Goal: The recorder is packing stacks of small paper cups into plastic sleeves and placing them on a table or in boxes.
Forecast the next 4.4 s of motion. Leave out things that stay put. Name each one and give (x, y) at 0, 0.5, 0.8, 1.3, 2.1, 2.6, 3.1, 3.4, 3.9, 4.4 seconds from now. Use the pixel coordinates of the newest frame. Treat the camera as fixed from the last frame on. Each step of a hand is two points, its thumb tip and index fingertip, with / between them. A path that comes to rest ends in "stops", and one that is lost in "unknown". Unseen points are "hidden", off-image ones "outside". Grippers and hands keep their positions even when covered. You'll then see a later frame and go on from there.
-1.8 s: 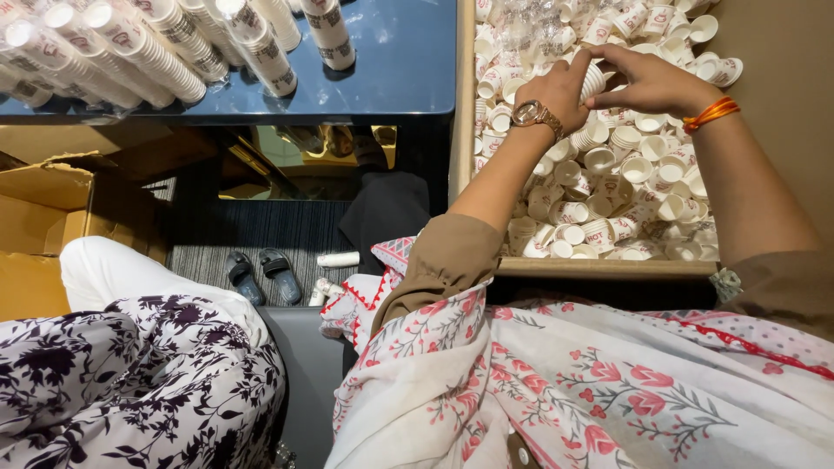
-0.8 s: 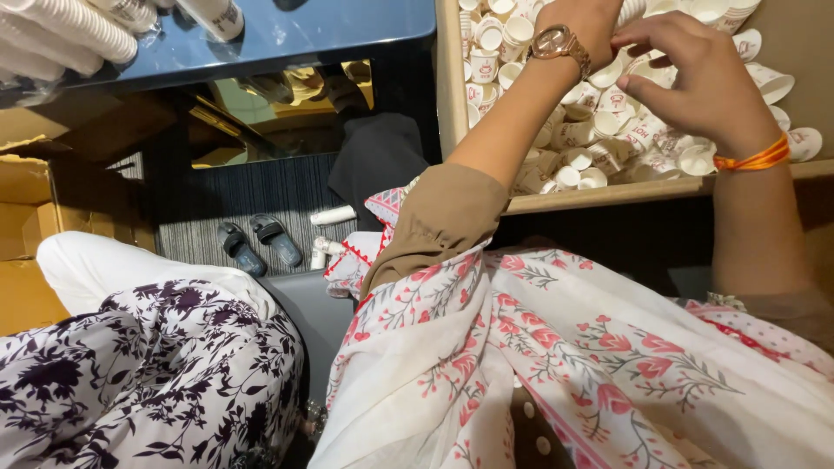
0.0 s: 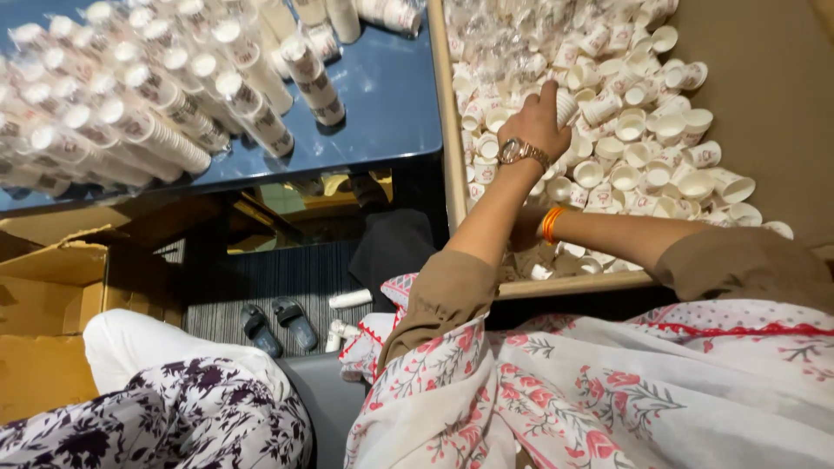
stack of white paper cups: (562, 107) (568, 124) (550, 108) (554, 119) (551, 120) (551, 120) (552, 122) (552, 117) (576, 128) (568, 129)
left hand: (565, 128)/(552, 85) (570, 144)/(557, 97) (552, 143)/(536, 101) (565, 140)/(544, 92) (556, 145)/(539, 92) (555, 142)/(535, 94) (556, 143)/(537, 98) (559, 138)/(539, 90) (569, 156)/(571, 87) (565, 155)/(562, 106)
right hand: (488, 217)/(478, 203) (482, 191)/(473, 174) (522, 188)/(519, 174) (575, 125)/(586, 120) (560, 164)/(555, 161) (527, 245)/(517, 237) (521, 237)/(511, 233) (583, 171)/(570, 159) (587, 115)/(576, 103) (575, 115)/(569, 108)

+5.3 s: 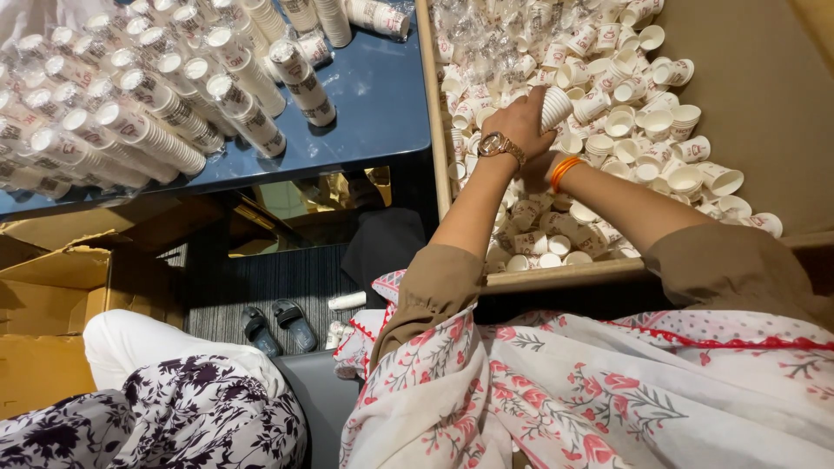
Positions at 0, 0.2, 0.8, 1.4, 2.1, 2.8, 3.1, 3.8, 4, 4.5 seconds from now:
small printed paper cup: hidden hidden hidden hidden (587, 63) (560, 74) hidden hidden hidden hidden
left hand: (554, 134)/(542, 84) (553, 134)/(540, 84) (554, 136)/(541, 87) (553, 136)/(540, 87) (545, 129)/(526, 93) (551, 126)/(536, 69) (550, 131)/(534, 80) stops
right hand: (542, 177)/(537, 173) (519, 203)/(509, 198) (584, 152)/(577, 128) (556, 173)/(561, 165) (597, 64)/(597, 44) (558, 78)/(548, 69) (603, 108)/(595, 95) (543, 171)/(528, 168) (540, 175)/(526, 168) (541, 183)/(512, 177)

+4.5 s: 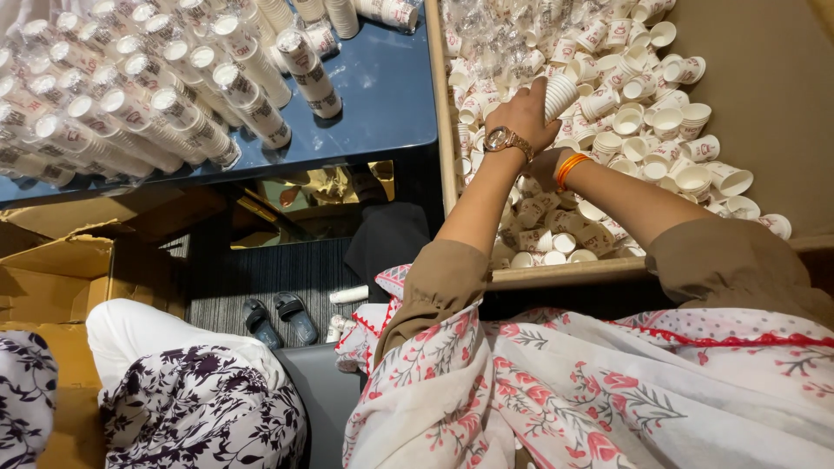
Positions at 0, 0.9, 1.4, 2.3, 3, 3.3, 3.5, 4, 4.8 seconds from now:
stack of white paper cups: (558, 96) (556, 95) (555, 95) (553, 77) stops
small printed paper cup: hidden hidden hidden hidden hidden (586, 33) (573, 44) (572, 40) hidden
left hand: (559, 125)/(541, 79) (558, 124)/(540, 78) (556, 124)/(538, 80) (559, 104)/(540, 37) (556, 107)/(537, 44) (555, 108)/(534, 47) (553, 110)/(532, 49) (557, 108)/(536, 46) (555, 110)/(541, 44)
right hand: (548, 183)/(519, 177) (556, 204)/(528, 185) (556, 187)/(540, 185) (570, 59)/(566, 72) (571, 58)/(574, 64) (592, 33)/(589, 34) (591, 37)/(584, 37) (586, 42)/(586, 37) (573, 51)/(569, 43)

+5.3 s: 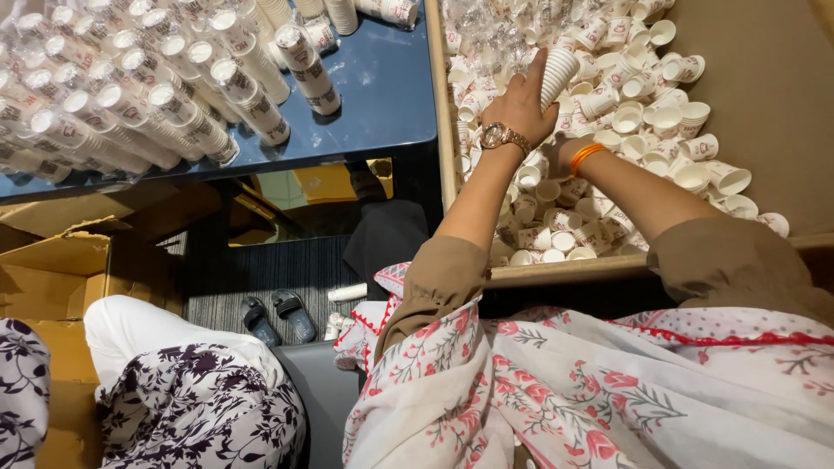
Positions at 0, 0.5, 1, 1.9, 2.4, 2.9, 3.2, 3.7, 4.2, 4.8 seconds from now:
stack of white paper cups: (555, 77) (555, 75) (555, 77) (553, 78) (552, 78) (555, 78) (554, 80) (568, 89) (557, 81) (555, 75)
small printed paper cup: hidden hidden hidden hidden (578, 97) (582, 47) (581, 51) (583, 67) hidden hidden
left hand: (556, 108)/(542, 44) (556, 108)/(539, 43) (556, 110)/(538, 47) (555, 110)/(537, 48) (554, 110)/(535, 48) (554, 113)/(539, 51) (554, 114)/(539, 51) (557, 124)/(557, 57) (555, 117)/(548, 53) (553, 114)/(536, 48)
right hand: (546, 175)/(541, 147) (546, 186)/(537, 173) (561, 157)/(549, 138) (554, 169)/(553, 163) (583, 90)/(573, 83) (591, 57)/(587, 23) (593, 44)/(596, 13) (578, 54)/(577, 26) (571, 43)/(555, 62) (547, 171)/(541, 170)

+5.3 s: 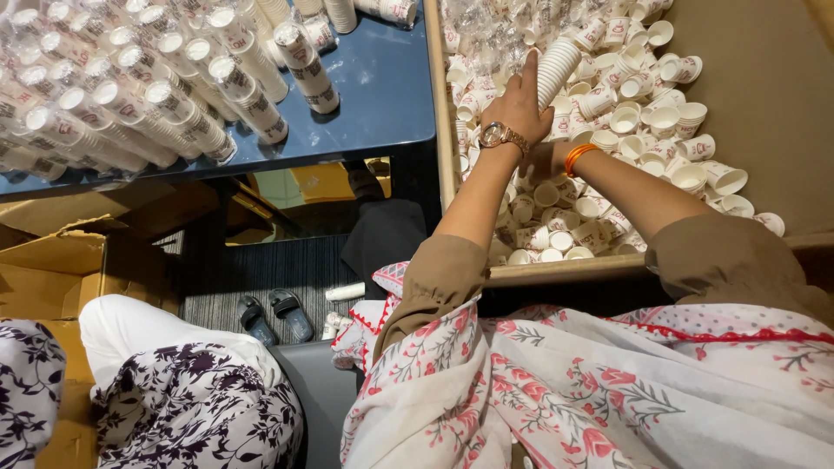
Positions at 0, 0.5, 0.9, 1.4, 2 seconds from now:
left hand: (551, 111)/(529, 47) (550, 110)/(530, 46) (549, 109)/(530, 47) (552, 113)/(533, 54) (527, 57)/(544, 49)
right hand: (530, 183)/(523, 174) (534, 192)/(531, 186) (532, 200)/(521, 199) (573, 84)/(568, 87) (576, 49)/(556, 65)

